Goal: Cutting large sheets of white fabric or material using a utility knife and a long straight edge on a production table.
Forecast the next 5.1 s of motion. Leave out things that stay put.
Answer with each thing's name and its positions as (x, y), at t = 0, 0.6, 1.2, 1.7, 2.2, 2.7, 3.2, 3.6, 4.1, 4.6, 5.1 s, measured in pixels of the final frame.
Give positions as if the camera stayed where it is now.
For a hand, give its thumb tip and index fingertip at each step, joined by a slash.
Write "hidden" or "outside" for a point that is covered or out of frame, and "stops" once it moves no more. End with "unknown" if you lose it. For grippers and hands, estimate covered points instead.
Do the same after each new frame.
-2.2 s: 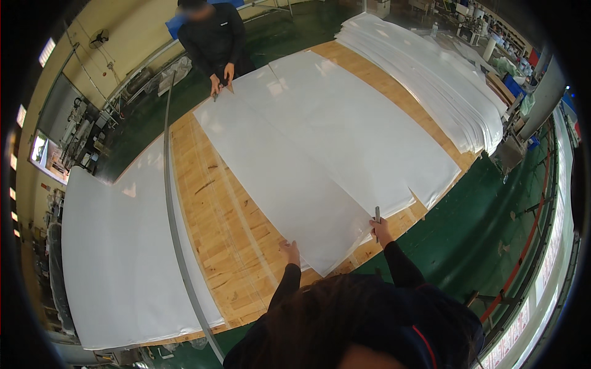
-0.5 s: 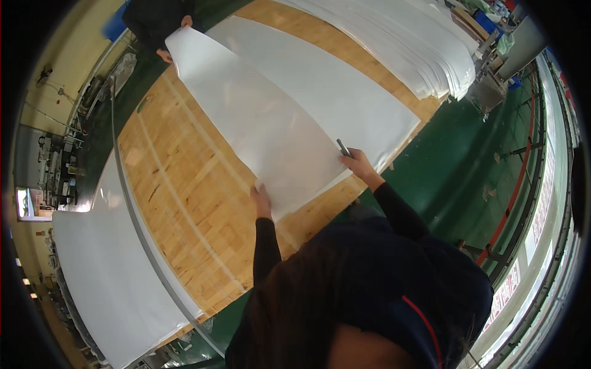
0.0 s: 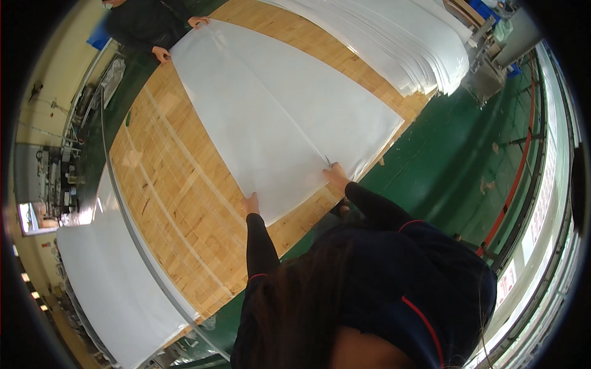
gray utility knife: (329, 163) (338, 158) (381, 119) (397, 106) hidden hidden hidden hidden (313, 179) (276, 263) (154, 297)
cut white sheet strip: (249, 125) (252, 95) (305, 90) (308, 43) outside (425, 5) (392, 2) stops
left hand: (254, 193)/(246, 196) (257, 131)/(250, 123) (330, 161)/(318, 168) (343, 67)/(333, 67) (465, 19)/(457, 23) (400, 105)/(399, 108) (366, 125)/(367, 125) (344, 202)/(341, 199) (319, 289)/(316, 281) (348, 329)/(342, 325) (292, 346)/(289, 341)
right hand: (324, 169)/(327, 168) (333, 149)/(327, 156) (388, 121)/(390, 116) (397, 95)/(395, 106) (493, 23)/(484, 13) (460, 64)/(459, 67) (444, 45)/(450, 44) (450, 55)/(448, 50) (311, 188)/(308, 191) (262, 276)/(263, 280) (190, 296)/(193, 293)

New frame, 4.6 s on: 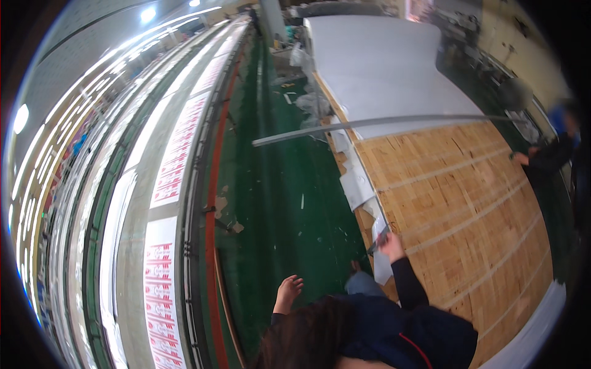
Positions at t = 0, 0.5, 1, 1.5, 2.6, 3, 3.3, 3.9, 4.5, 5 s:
gray utility knife: (379, 240) (487, 284) stops
long metal straight edge: (392, 119) (392, 119) (392, 119) (401, 136) (438, 204) (475, 245) (471, 267) (478, 287) (476, 292) (483, 289)
large uncut white sheet: (383, 76) (383, 76) (373, 70) (378, 70) (435, 138) (476, 189) (489, 224) (492, 251) (489, 257) (499, 267)
left hand: (295, 276)/(300, 272) (301, 208)/(305, 207) (313, 142)/(312, 138) (320, 156)/(318, 154) (350, 260)/(346, 251) (370, 322)/(364, 313) (362, 339)/(356, 331) (359, 341)/(360, 330) (351, 339)/(353, 328) (357, 334)/(360, 320)
right hand: (391, 229)/(387, 228) (388, 142)/(385, 145) (373, 135)/(369, 137) (390, 157)/(386, 162) (436, 252)/(430, 257) (448, 311)/(441, 317) (448, 355)/(440, 358) (455, 360)/(468, 357) outside outside

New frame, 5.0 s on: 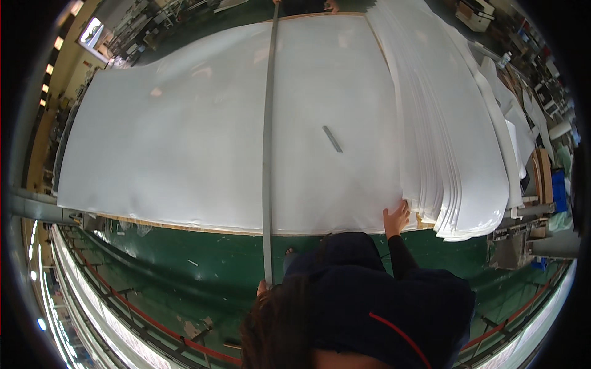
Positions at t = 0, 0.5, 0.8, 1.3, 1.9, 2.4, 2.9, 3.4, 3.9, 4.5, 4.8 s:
long metal straight edge: (268, 143) (268, 139) (257, 137) (243, 138) (233, 133) stops
large uncut white sheet: (235, 129) (240, 127) (227, 130) (220, 128) (210, 129) (211, 126) (214, 130) (223, 127) (231, 120) (211, 126) (215, 162)
left hand: (278, 283)/(266, 276) (268, 274)/(257, 271) (256, 270)/(245, 267) (231, 265)/(222, 259) (210, 196)/(204, 189) (196, 181)/(184, 178) (191, 187)/(180, 185) (190, 188)/(179, 186) unknown
right hand: (388, 207)/(403, 198) (345, 200)/(355, 181) (323, 196)/(329, 175) (285, 188)/(291, 168) (274, 193)/(270, 175) (241, 192)/(241, 173) (236, 199)/(241, 177) (248, 194)/(254, 176) (312, 195)/(327, 186) stops

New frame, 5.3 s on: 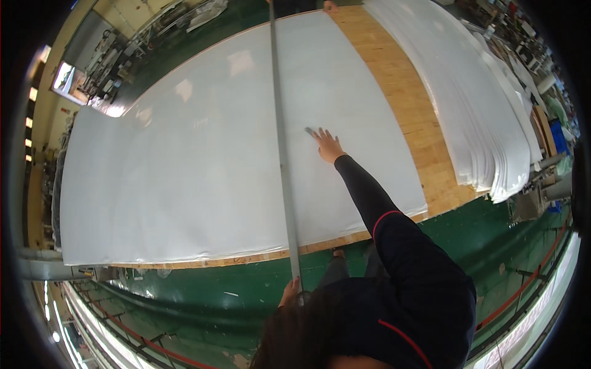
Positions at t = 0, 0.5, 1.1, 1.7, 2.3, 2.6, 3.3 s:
gray utility knife: (313, 134) (313, 134) (313, 134) (314, 147) (387, 178) (413, 168) (399, 169)
long metal straight edge: (284, 161) (277, 175) (327, 194) (330, 204) (328, 176) (332, 179) (336, 202)
left hand: (295, 277)/(299, 280) (291, 278)/(295, 284) (331, 277)/(328, 284) (341, 276)/(339, 283) (339, 273)/(337, 279) (339, 271)/(332, 276) (337, 271)/(330, 276)
right hand: (320, 148)/(317, 136) (336, 163)/(331, 152) (343, 160)/(340, 155) (315, 152)/(315, 139) (390, 177)/(387, 180) (411, 169)/(406, 169) (403, 172)/(398, 176)

